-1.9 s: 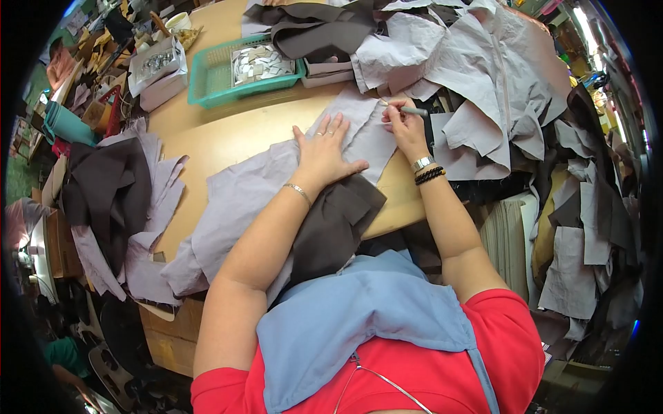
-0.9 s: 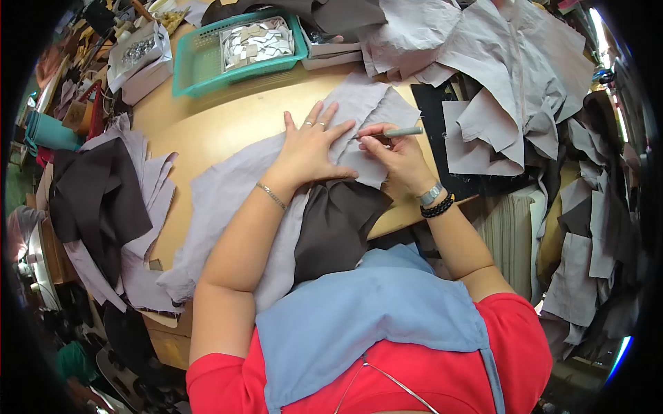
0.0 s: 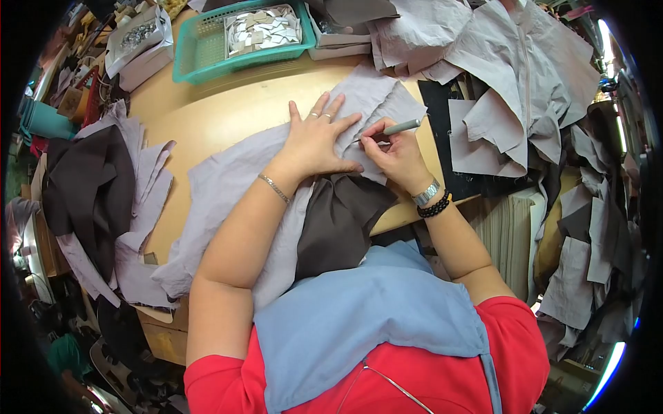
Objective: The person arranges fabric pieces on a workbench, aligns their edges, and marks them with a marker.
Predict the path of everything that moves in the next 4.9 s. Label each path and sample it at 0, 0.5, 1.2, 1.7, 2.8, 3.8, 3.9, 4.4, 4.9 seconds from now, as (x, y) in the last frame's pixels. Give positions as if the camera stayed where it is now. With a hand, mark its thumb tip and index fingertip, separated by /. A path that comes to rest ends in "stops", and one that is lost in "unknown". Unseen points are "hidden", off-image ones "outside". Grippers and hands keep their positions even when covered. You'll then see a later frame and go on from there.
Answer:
grey marker pen: (393, 129) (392, 129) (391, 131) (411, 99) (388, 141) (378, 140) (377, 138) (378, 139) (380, 143)
lavender fabric piece with dark brown panel: (290, 184) hidden hidden (292, 165) (291, 188) stops
right hand: (364, 140)/(365, 136) (364, 140)/(365, 136) (366, 139)/(366, 136) (395, 89)/(406, 87) (363, 150)/(358, 143) (356, 152)/(353, 149) (356, 154)/(353, 150) stops

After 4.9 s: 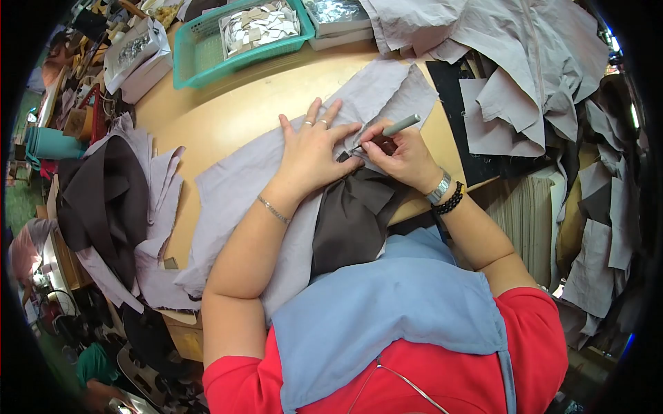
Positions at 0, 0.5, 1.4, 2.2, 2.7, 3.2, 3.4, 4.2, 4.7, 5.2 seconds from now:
grey marker pen: (392, 129) (392, 131) (386, 131) (390, 127) (390, 129) (392, 128) (389, 131) (387, 132) (406, 115) (387, 130)
right hand: (366, 147)/(364, 141) (365, 147)/(363, 141) (364, 144)/(363, 138) (366, 142)/(366, 136) (366, 142)/(366, 137) (366, 143)/(367, 137) (366, 145)/(365, 140) (367, 143)/(368, 138) (377, 125)/(378, 121) (368, 139)/(369, 134)

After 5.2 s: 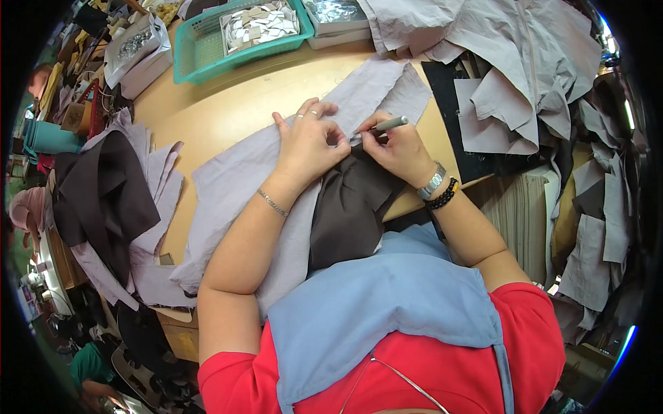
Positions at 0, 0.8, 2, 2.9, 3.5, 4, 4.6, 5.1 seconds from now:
grey marker pen: (383, 126) (415, 110) (398, 112) (411, 87) (418, 73) (420, 61) (442, 97) (405, 117)
right hand: (364, 135)/(366, 130) (387, 118)/(386, 113) (379, 119)/(379, 113) (391, 91)/(393, 86) (397, 79)/(397, 74) (403, 64)/(404, 62) (415, 87)/(415, 83) (381, 124)/(378, 119)

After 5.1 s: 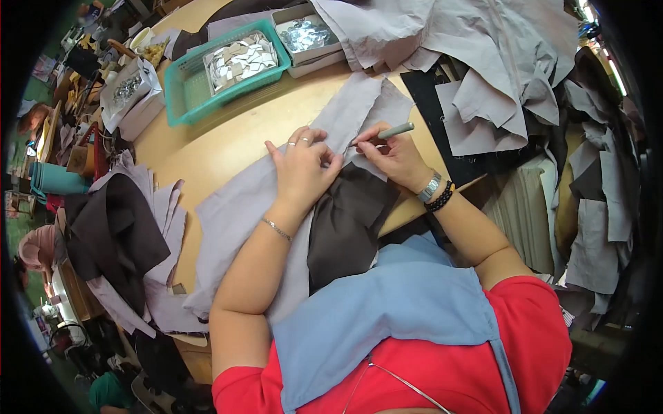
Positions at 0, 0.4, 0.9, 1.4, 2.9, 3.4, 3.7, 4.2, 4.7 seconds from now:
grey marker pen: (386, 134) (377, 135) (391, 100) (400, 113) (401, 112) (406, 93) (406, 92) (424, 87) (412, 98)
lavender fabric piece with dark brown panel: (299, 198) (298, 199) (300, 198) (302, 193) (306, 189) stops
left hand: (337, 160)/(327, 164) (337, 161)/(327, 165) (338, 163)/(329, 169) (344, 153)/(338, 150) (365, 125)/(357, 123) (364, 125)/(357, 125) (363, 126)/(357, 126) (365, 126)/(357, 125) (372, 111)/(364, 110)
right hand: (363, 144)/(361, 139) (358, 144)/(359, 139) (376, 110)/(377, 105) (378, 123)/(377, 120) (383, 118)/(383, 114) (390, 102)/(393, 96) (392, 99)/(394, 94) (403, 87)/(403, 86) (391, 103)/(392, 100)

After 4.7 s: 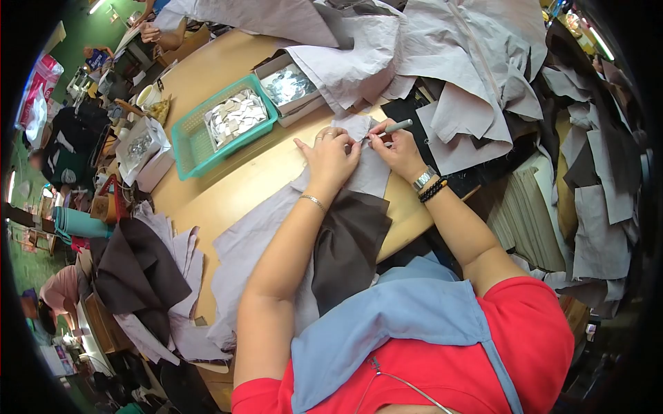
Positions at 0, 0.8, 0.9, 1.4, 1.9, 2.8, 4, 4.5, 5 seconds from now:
grey marker pen: (391, 128) (395, 123) (395, 121) (400, 120) (393, 123) (389, 105) (384, 107) stops
lavender fabric piece with dark brown panel: (307, 223) (307, 225) (307, 225) (309, 223) (308, 222) (302, 233) (295, 232) stops
left hand: (357, 147)/(350, 147) (355, 150)/(350, 152) (355, 151)/(349, 153) (358, 141)/(352, 144) (358, 139)/(353, 142) (350, 158)/(345, 161) (346, 179)/(342, 151) (348, 183)/(344, 159) (350, 182)/(346, 157)
right hand: (372, 138)/(372, 134) (375, 129)/(375, 128) (376, 125)/(376, 125) (377, 127)/(379, 127) (374, 130)/(375, 128) (395, 118)/(398, 111) (368, 157)/(356, 149) stops

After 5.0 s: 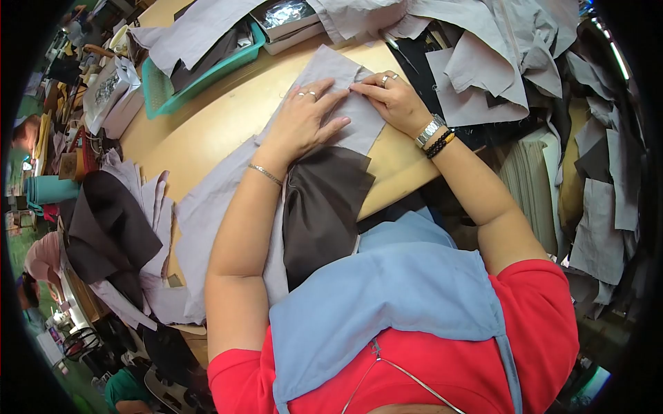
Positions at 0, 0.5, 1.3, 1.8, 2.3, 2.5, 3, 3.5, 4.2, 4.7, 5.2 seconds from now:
lavender fabric piece with dark brown panel: (278, 175) (277, 176) (277, 175) (278, 175) (278, 175) (278, 176) (279, 176) (276, 183) (274, 188) stops
left hand: (346, 120)/(344, 91) (346, 120)/(341, 89) (349, 123)/(343, 90) (353, 127)/(343, 91) (355, 129)/(344, 89) (354, 130)/(345, 89) (354, 130)/(344, 89) (338, 138)/(329, 116) (323, 163)/(312, 146) (317, 170)/(305, 156) (312, 172)/(304, 157)
right hand: (369, 96)/(353, 87) (368, 96)/(355, 89) (367, 95)/(352, 85) (366, 96)/(353, 88) (366, 90)/(359, 77) (366, 90)/(360, 74) (364, 95)/(355, 78) (361, 98)/(352, 86) (364, 111)/(341, 101) (358, 122)/(337, 111) (350, 149)/(315, 142)

